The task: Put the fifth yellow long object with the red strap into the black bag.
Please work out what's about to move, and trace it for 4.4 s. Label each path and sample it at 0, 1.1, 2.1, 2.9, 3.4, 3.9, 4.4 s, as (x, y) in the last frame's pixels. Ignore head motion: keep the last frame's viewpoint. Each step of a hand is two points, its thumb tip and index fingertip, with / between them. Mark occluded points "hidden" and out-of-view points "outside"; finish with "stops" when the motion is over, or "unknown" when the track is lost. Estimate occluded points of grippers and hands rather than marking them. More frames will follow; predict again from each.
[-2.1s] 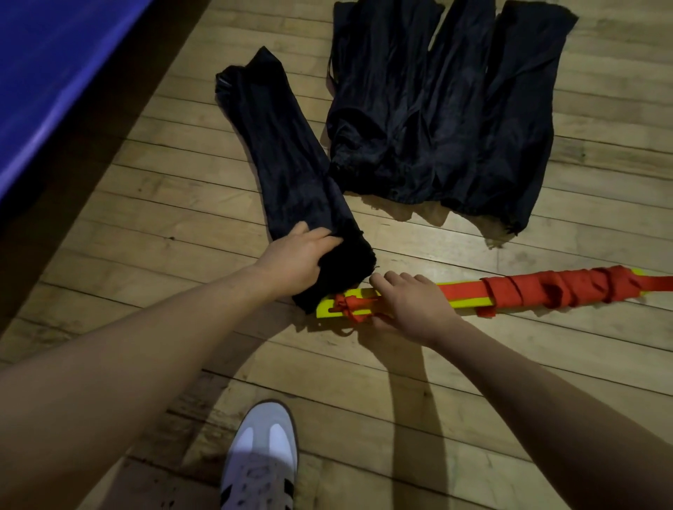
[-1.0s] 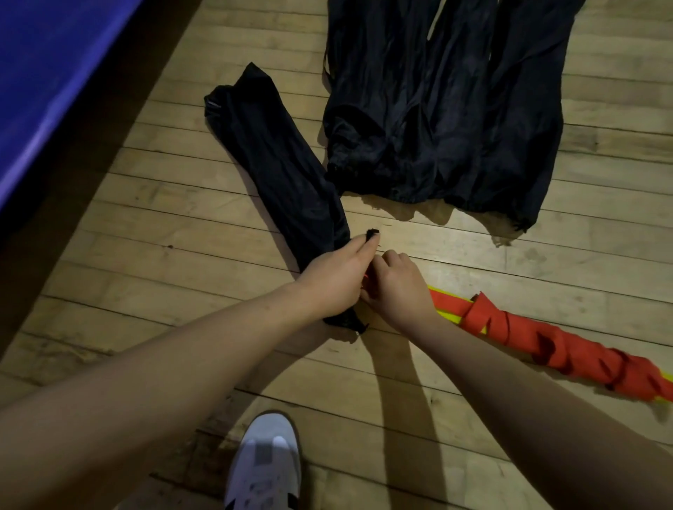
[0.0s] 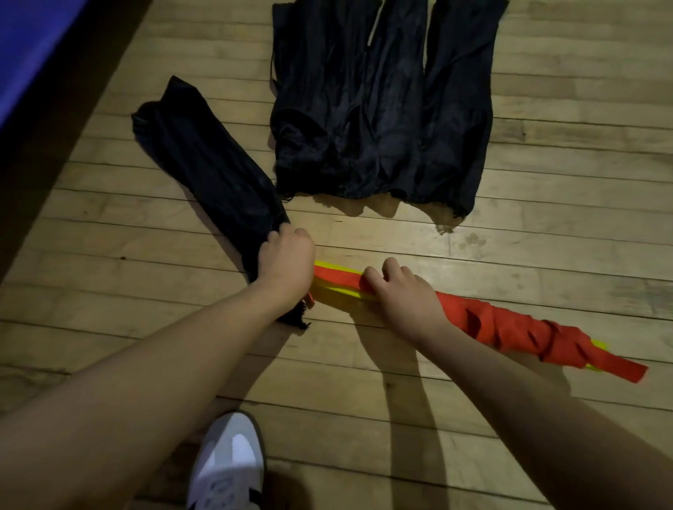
yellow slats wrapped in red strap: (463, 313) (422, 302) (378, 308) (367, 298) (342, 268) (329, 267) (344, 287)
black drawstring bag with handle: (223, 184) (216, 186) (242, 209) (226, 195) (223, 163) (238, 161) (246, 165)
left hand: (294, 246)/(293, 235) (298, 225)/(307, 223) (355, 259)/(370, 252) (335, 258)/(335, 257) (308, 233)/(316, 232) (304, 248)/(311, 251) (325, 254)/(328, 248)
right hand: (366, 297)/(365, 269) (313, 276)/(330, 252) (384, 308)/(394, 290) (374, 322)/(394, 293) (345, 295)/(367, 274) (311, 277)/(344, 248) (337, 304)/(359, 291)

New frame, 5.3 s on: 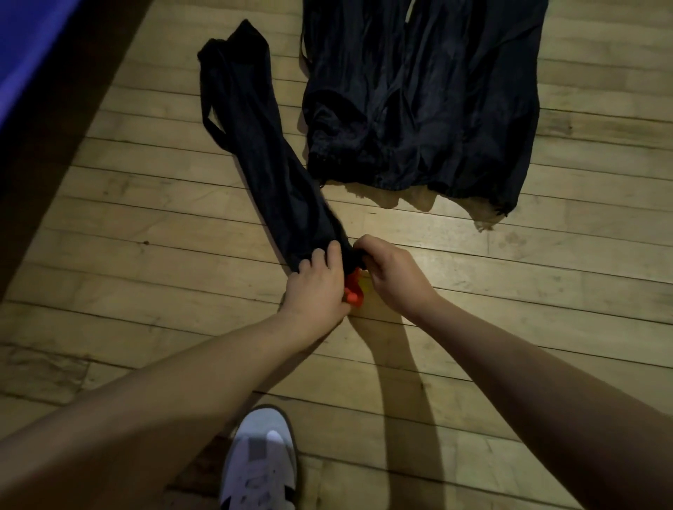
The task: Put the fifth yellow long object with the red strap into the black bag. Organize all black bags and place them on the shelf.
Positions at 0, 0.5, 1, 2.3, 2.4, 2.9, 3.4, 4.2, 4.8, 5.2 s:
black drawstring bag with handle: (269, 163) (273, 166) (272, 155) (290, 127) (291, 123) (293, 99) (293, 103) (295, 163) (303, 177) (305, 182)
first pair of black bags: (381, 93) (381, 93) (381, 93) (354, 77) (353, 78) (350, 81) (348, 79) (348, 141) (356, 155) (353, 167)
left hand: (351, 295)/(332, 235) (287, 265)/(305, 214) (303, 260)/(318, 219) (287, 164)/(308, 132) (293, 165)/(314, 132) (303, 134)/(322, 115) (307, 112)/(341, 65) (338, 170)/(358, 141) (337, 194)/(358, 146) (341, 193)/(352, 143)
right hand: (363, 257)/(351, 251) (366, 268)/(361, 265) (350, 238)/(356, 237) (321, 144)/(351, 110) (327, 151)/(347, 115) (334, 133)/(362, 101) (316, 147)/(359, 94) (348, 194)/(369, 164) (384, 148)/(403, 121) (378, 168)/(382, 144)

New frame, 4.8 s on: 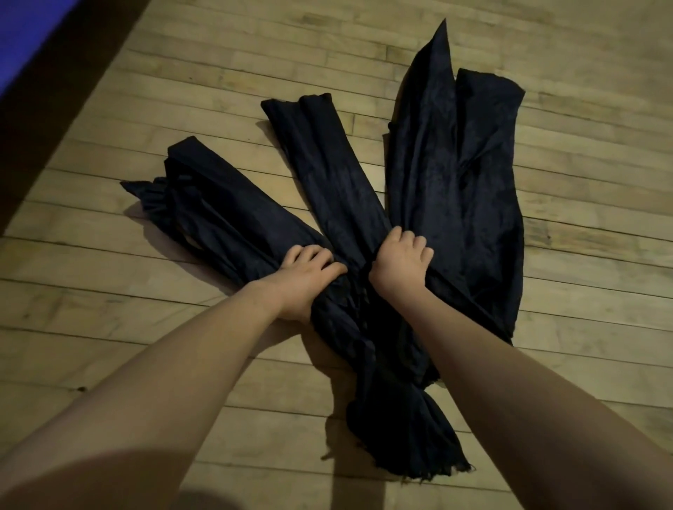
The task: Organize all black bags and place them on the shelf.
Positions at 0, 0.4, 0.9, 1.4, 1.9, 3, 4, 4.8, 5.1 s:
black drawstring bag with handle: (289, 294) (292, 305) (285, 318) (293, 329) (287, 399) (284, 418) (304, 381) (296, 410) (297, 422)
first pair of black bags: (342, 252) (340, 274) (335, 297) (330, 300) (340, 362) (325, 356) (332, 328) (334, 373) (330, 396)
left hand: (329, 316)/(350, 259) (334, 318)/(345, 261) (330, 335)/(334, 250) (297, 325)/(343, 246) (326, 398)/(344, 301) (315, 408)/(322, 347) (311, 368)/(316, 316) (296, 398)/(312, 343) (299, 414)/(317, 349)
right hand: (378, 262)/(397, 233) (375, 291)/(379, 266) (315, 358)/(362, 262) (328, 362)/(356, 269) (356, 399)/(353, 335) (321, 410)/(346, 344) (342, 312)/(359, 272) (310, 410)/(363, 319) (297, 455)/(355, 338)

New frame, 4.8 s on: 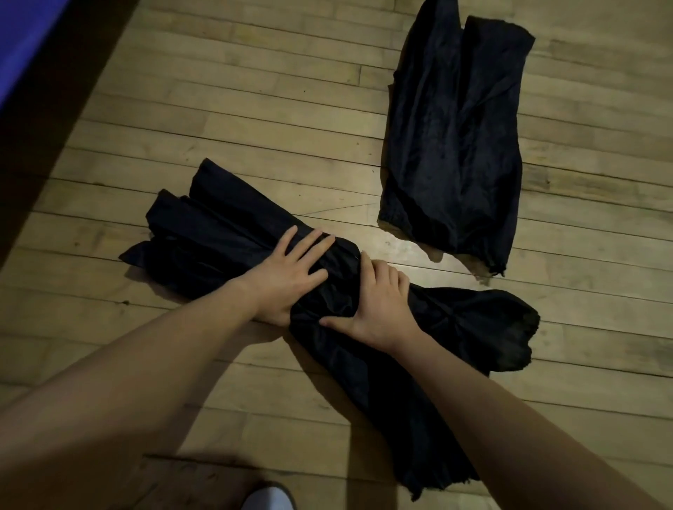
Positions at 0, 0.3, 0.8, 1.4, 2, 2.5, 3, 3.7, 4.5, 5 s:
black drawstring bag with handle: (305, 321) (306, 329) (304, 332) (307, 325) (322, 331) (328, 328) (397, 249) hidden hidden hidden
first pair of black bags: (336, 279) (333, 292) (328, 292) (324, 289) (337, 295) (343, 293) (416, 175) hidden hidden hidden
left hand: (306, 313)/(319, 269) (308, 325)/(324, 274) (293, 321)/(313, 274) (300, 322)/(334, 250) (312, 326)/(349, 257) (317, 317)/(351, 253) (359, 230)/(406, 100) unknown
right hand: (317, 317)/(364, 247) (306, 351)/(357, 261) (312, 343)/(350, 265) (311, 343)/(345, 265) (341, 353)/(355, 263) (343, 344)/(360, 258) (445, 272)/(448, 106) unknown

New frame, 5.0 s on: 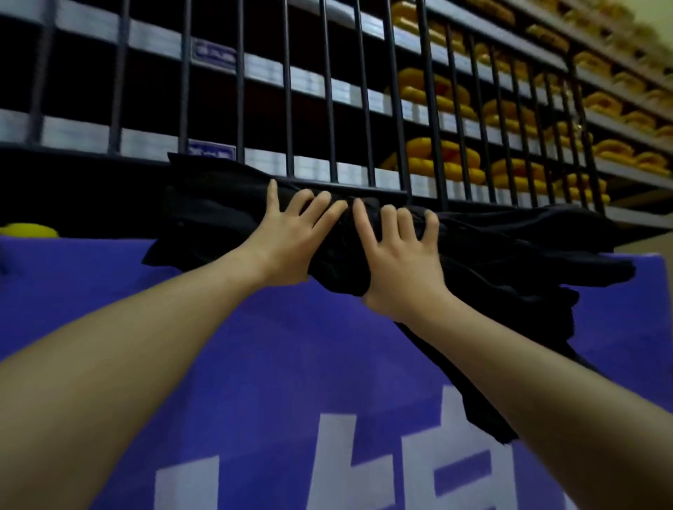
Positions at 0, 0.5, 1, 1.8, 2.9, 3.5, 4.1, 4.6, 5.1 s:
black drawstring bag with handle: (339, 271) (292, 239) (258, 234) (286, 238) (310, 244) (318, 250) (237, 244) (170, 250) (180, 245)
first pair of black bags: (347, 229) (297, 202) (263, 208) (297, 221) (316, 214) (325, 216) (280, 191) (209, 190) (213, 193)
left hand: (312, 273)/(337, 200) (255, 246)/(261, 178) (226, 238)/(235, 200) (262, 240)/(267, 217) (273, 240)/(282, 211) (277, 242)/(309, 213) (189, 228)/(208, 187) (115, 239)/(136, 202) (151, 223)/(160, 195)
right hand: (358, 287)/(362, 199) (312, 261)/(305, 166) (272, 239)/(281, 198) (293, 245)/(318, 213) (322, 209)/(354, 193) (341, 219)/(368, 216) (247, 214)/(267, 199) (178, 219)/(199, 202) (207, 212)/(232, 184)

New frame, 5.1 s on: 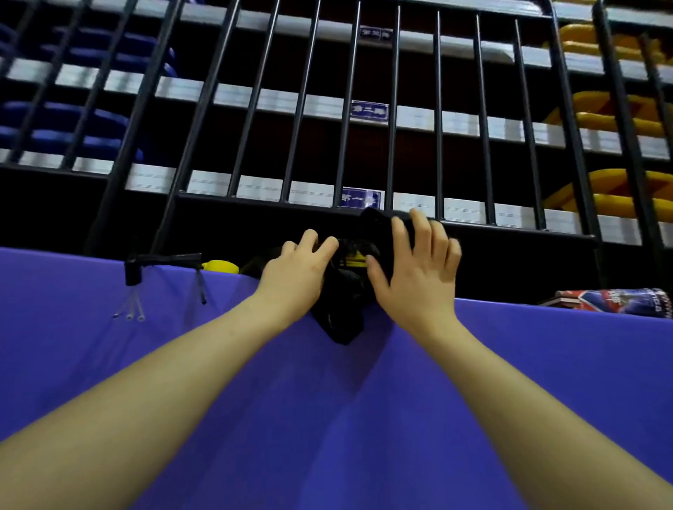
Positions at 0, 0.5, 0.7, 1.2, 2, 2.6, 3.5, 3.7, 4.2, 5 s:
black drawstring bag with handle: (342, 289) (295, 278) (280, 280) (295, 284) hidden hidden hidden hidden hidden hidden
first pair of black bags: (379, 237) (330, 239) (313, 242) (330, 251) hidden hidden hidden hidden hidden hidden
left hand: (318, 265)/(327, 238) (267, 263)/(286, 241) (260, 275)/(272, 255) (276, 278)/(283, 258) outside unknown
right hand: (373, 256)/(399, 227) (310, 255)/(320, 241) (292, 257)/(303, 249) (319, 275)/(326, 257) outside unknown

